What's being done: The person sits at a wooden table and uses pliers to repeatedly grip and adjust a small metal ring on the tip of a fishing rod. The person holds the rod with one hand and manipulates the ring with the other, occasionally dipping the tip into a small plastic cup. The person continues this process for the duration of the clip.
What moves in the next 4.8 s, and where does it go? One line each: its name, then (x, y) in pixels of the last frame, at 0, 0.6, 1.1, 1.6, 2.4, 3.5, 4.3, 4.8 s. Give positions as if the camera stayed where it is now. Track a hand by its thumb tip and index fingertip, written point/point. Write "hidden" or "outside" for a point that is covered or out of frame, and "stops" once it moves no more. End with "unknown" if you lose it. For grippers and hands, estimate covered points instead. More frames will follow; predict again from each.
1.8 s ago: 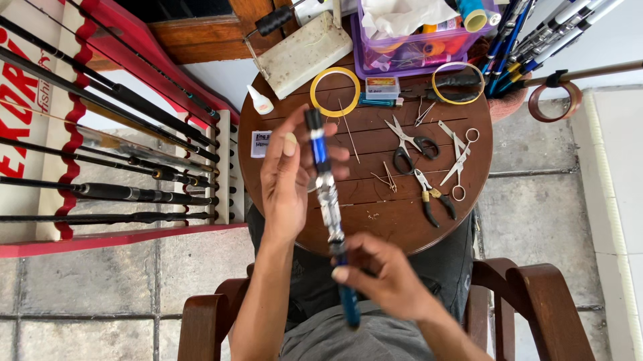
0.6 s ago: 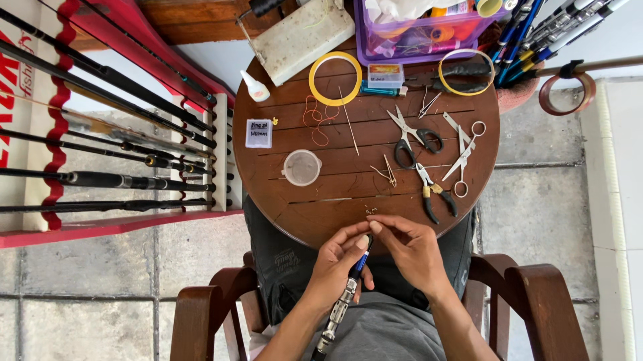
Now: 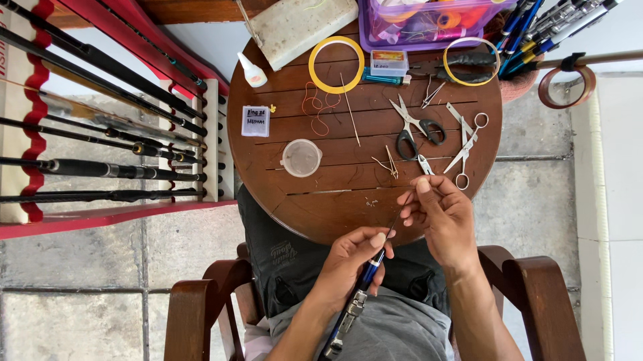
blue telescopic fishing rod: (356, 305) (333, 302) (326, 297) stops
silver nail clipper: (431, 94) (431, 94) (431, 94) (440, 92) (455, 88) (443, 117) (440, 121) (448, 121)
left hand: (382, 238)/(393, 235) (364, 228)/(363, 225) (348, 221)/(355, 219) (345, 222)/(351, 216) (346, 220)/(350, 217) (347, 222)/(353, 219) (349, 223)/(356, 220) (350, 222)/(359, 218)
right hand: (422, 184)/(412, 187) (448, 163)/(437, 176) (486, 117)/(464, 135) (426, 89)/(437, 91) (467, 74)/(459, 84) (426, 109)/(453, 131) (417, 104)/(463, 117) (436, 118)/(453, 84)

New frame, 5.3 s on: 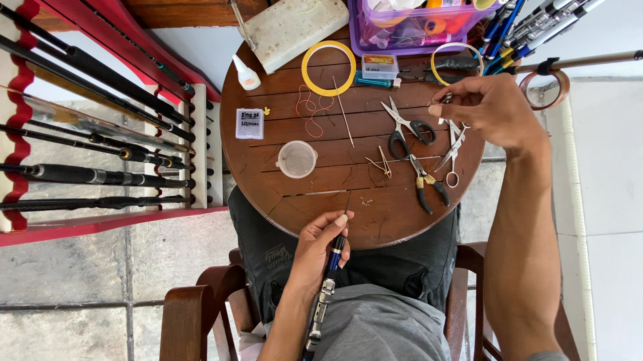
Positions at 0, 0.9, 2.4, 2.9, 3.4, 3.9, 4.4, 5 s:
blue telescopic fishing rod: (325, 292) (310, 300) (316, 296) stops
silver nail clipper: (444, 104) (403, 178) (377, 196) (378, 195) (382, 202) (383, 202) (382, 201) (380, 193)
left hand: (345, 220)/(351, 216) (328, 225)/(336, 213) (331, 222)/(340, 219) stops
right hand: (432, 111)/(433, 106) (403, 185)/(407, 174) (376, 206)/(380, 189) (377, 201)/(385, 187) (378, 210)/(387, 197) (381, 210)/(389, 198) (380, 208)/(389, 197) (378, 198)/(386, 188)

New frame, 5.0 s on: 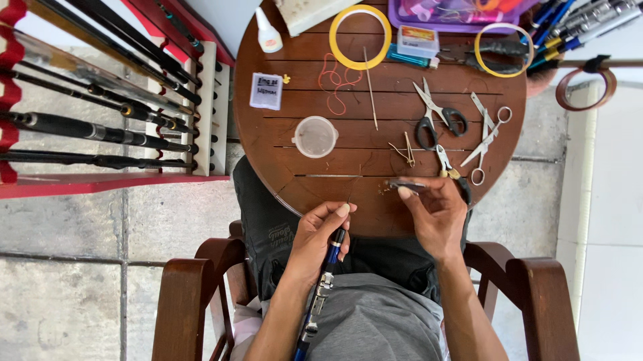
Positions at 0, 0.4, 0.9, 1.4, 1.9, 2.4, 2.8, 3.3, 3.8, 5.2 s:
blue telescopic fishing rod: (323, 286) (292, 282) (289, 276) (288, 275) (289, 275) (292, 276) (307, 282) (341, 294) stops
silver nail clipper: (405, 186) (349, 146) (331, 148) (326, 150) (327, 150) (326, 153) (364, 168) (410, 231) stops
left hand: (347, 209)/(355, 209) (304, 201)/(313, 191) (299, 198)/(306, 191) (296, 198)/(305, 191) (297, 197)/(306, 191) (301, 197)/(310, 193) (328, 205)/(336, 199) (377, 228)/(382, 225) (384, 228)/(388, 224) (384, 226)/(389, 224)
right hand: (402, 190)/(412, 181) (343, 153)/(354, 144) (325, 156)/(335, 147) (320, 160)/(327, 151) (319, 160)/(327, 151) (319, 160)/(327, 152) (357, 178)/(371, 167) (412, 245)/(435, 238) (411, 248)/(434, 242) (404, 247)/(430, 240)

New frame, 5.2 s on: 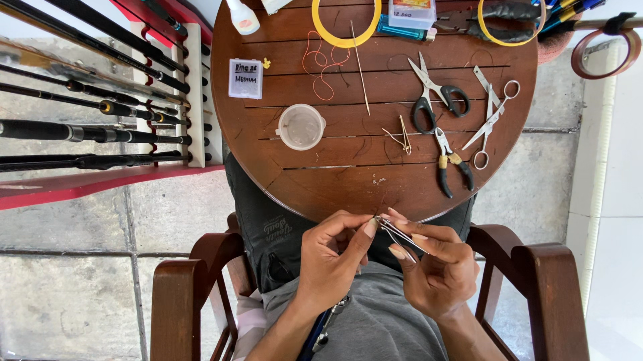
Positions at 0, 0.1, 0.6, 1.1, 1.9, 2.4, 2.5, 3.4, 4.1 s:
silver nail clipper: (401, 235) (401, 235) (399, 235) (398, 235) (405, 238) (406, 239) (406, 239) (412, 236) (426, 231)
right hand: (394, 250)/(420, 243) (394, 249)/(420, 244) (392, 250)/(414, 240) (391, 250)/(414, 242) (396, 257)/(428, 244) (398, 257)/(426, 244) (398, 256)/(425, 243) (408, 257)/(438, 244) (432, 242)/(444, 221)

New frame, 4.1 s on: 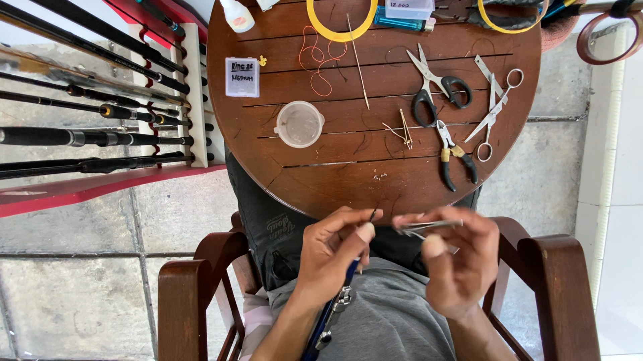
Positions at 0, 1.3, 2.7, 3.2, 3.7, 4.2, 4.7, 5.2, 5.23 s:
blue telescopic fishing rod: (339, 295) (342, 298) (325, 275) (325, 273) (326, 274) (326, 273) (314, 273) (274, 268) (274, 267)
silver nail clipper: (427, 227) (456, 140) (404, 165) (396, 164) (394, 165) (394, 166) (391, 163) (317, 138) (314, 138)
left hand: (370, 228)/(378, 214) (372, 226)/(379, 225) (344, 208)/(352, 209) (344, 206)/(351, 209) (344, 205)/(351, 210) (344, 205)/(351, 208) (329, 202)/(338, 203) (277, 192)/(286, 190) (277, 192)/(286, 190)
right hand: (433, 238)/(445, 216) (424, 123)/(423, 135) (405, 173)/(417, 153) (394, 174)/(409, 162) (390, 173)/(402, 164) (390, 174)/(404, 164) (391, 168)/(403, 157) (310, 147)/(322, 136) (309, 148)/(320, 136)

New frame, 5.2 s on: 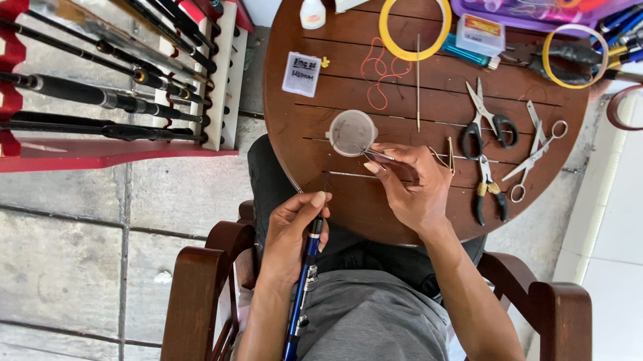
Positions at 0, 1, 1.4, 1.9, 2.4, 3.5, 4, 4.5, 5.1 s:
blue telescopic fishing rod: (306, 274) (308, 272) (309, 272) (308, 272) (308, 272) (309, 273) (356, 293) (376, 304) (377, 304)
silver nail clipper: (379, 154) (366, 157) (367, 157) (363, 159) (364, 158) (375, 155) (438, 241) (452, 255) (448, 255)
left hand: (321, 198)/(329, 197) (324, 198)/(331, 197) (325, 198)/(332, 198) (324, 198)/(332, 198) (323, 198)/(332, 198) (326, 201)/(332, 197) (392, 231)/(396, 225) (413, 246)/(414, 237) (413, 245)/(416, 237)
right hand: (370, 162)/(387, 154) (363, 162)/(374, 160) (362, 163)/(373, 158) (360, 165)/(371, 161) (359, 165)/(370, 161) (371, 161)/(384, 157) (433, 256)/(468, 255) (447, 274)/(483, 272) (439, 267)/(477, 266)

